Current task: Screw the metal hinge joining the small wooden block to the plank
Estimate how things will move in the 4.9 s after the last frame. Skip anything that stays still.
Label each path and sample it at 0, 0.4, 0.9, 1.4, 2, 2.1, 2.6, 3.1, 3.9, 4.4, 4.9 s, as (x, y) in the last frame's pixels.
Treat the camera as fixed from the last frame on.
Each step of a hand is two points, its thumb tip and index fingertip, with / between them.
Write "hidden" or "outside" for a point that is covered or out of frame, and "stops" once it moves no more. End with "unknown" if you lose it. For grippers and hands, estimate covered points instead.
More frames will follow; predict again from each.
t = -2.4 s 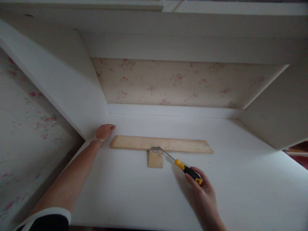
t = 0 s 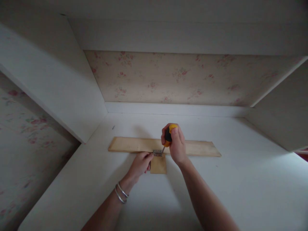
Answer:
yellow and black screwdriver: (168, 137) (165, 139) (164, 138) (163, 138) (165, 145) (165, 137) (161, 138) (159, 139) (155, 140) (157, 142) (159, 142)
left hand: (154, 155)/(154, 161) (154, 154)/(154, 162) (153, 154)/(154, 160) (152, 146)/(155, 144) (167, 138)/(181, 130) (170, 136)/(177, 127) (157, 140)/(173, 129) (158, 140)/(165, 129) (159, 141)/(158, 132) (162, 146)/(164, 134) (160, 144)/(166, 135)
right hand: (174, 127)/(167, 131) (168, 132)/(164, 131) (160, 137)/(157, 131) (153, 142)/(156, 140) (155, 147)/(156, 142) (161, 149)/(165, 140) (165, 160)/(166, 169) (163, 165)/(163, 169) stops

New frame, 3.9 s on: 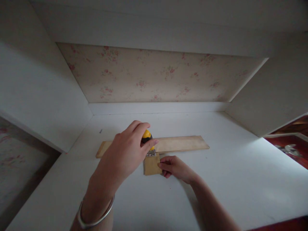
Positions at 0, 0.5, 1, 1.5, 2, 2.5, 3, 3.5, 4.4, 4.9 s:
yellow and black screwdriver: (149, 140) (151, 142) (152, 142) (153, 139) (151, 137) (161, 139) (154, 137) (156, 138) (157, 135) (157, 135)
left hand: (153, 141)/(151, 132) (156, 146)/(158, 133) (154, 144)/(160, 133) (151, 140)/(159, 129) (151, 140)/(155, 129) (156, 145)/(163, 128) (159, 139)/(159, 130) (160, 142)/(161, 130) (159, 141)/(163, 128) (159, 141)/(162, 126)
right hand: (159, 165)/(158, 169) (159, 165)/(158, 169) (159, 164)/(158, 168) (159, 163)/(157, 165) (158, 164)/(155, 162) (157, 164)/(153, 159) stops

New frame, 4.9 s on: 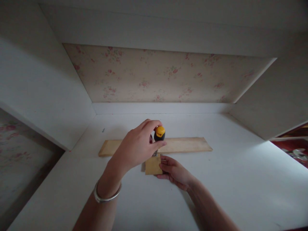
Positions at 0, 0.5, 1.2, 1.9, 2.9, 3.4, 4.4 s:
yellow and black screwdriver: (159, 135) (159, 135) (160, 135) (160, 134) (161, 133) (168, 136) (159, 136)
left hand: (161, 141)/(165, 127) (163, 141)/(166, 126) (162, 139)/(174, 126) (162, 138)/(167, 124) (163, 138)/(169, 124) (164, 142)/(175, 125) (161, 142)/(172, 127)

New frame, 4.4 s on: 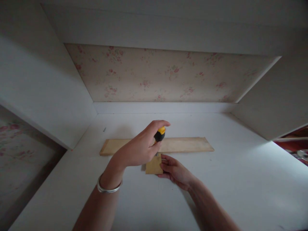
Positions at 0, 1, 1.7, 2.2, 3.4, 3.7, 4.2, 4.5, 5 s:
left hand: (162, 141)/(173, 126) (156, 141)/(171, 128) (158, 140)/(171, 128) (155, 139)/(171, 127) (158, 143)/(165, 129) (164, 140)/(162, 122) (156, 137)/(171, 126) (161, 139)/(165, 124) (160, 141)/(166, 127)

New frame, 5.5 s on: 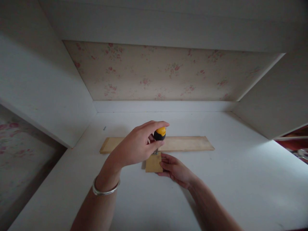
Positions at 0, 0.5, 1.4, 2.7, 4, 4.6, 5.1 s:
yellow and black screwdriver: (160, 135) (158, 134) (158, 133) (157, 132) (156, 134) (158, 132) (153, 131)
left hand: (163, 141)/(169, 126) (160, 141)/(167, 124) (164, 140)/(164, 124) (167, 138)/(165, 122) (157, 141)/(165, 125) (159, 137)/(162, 120) (161, 133)/(160, 119)

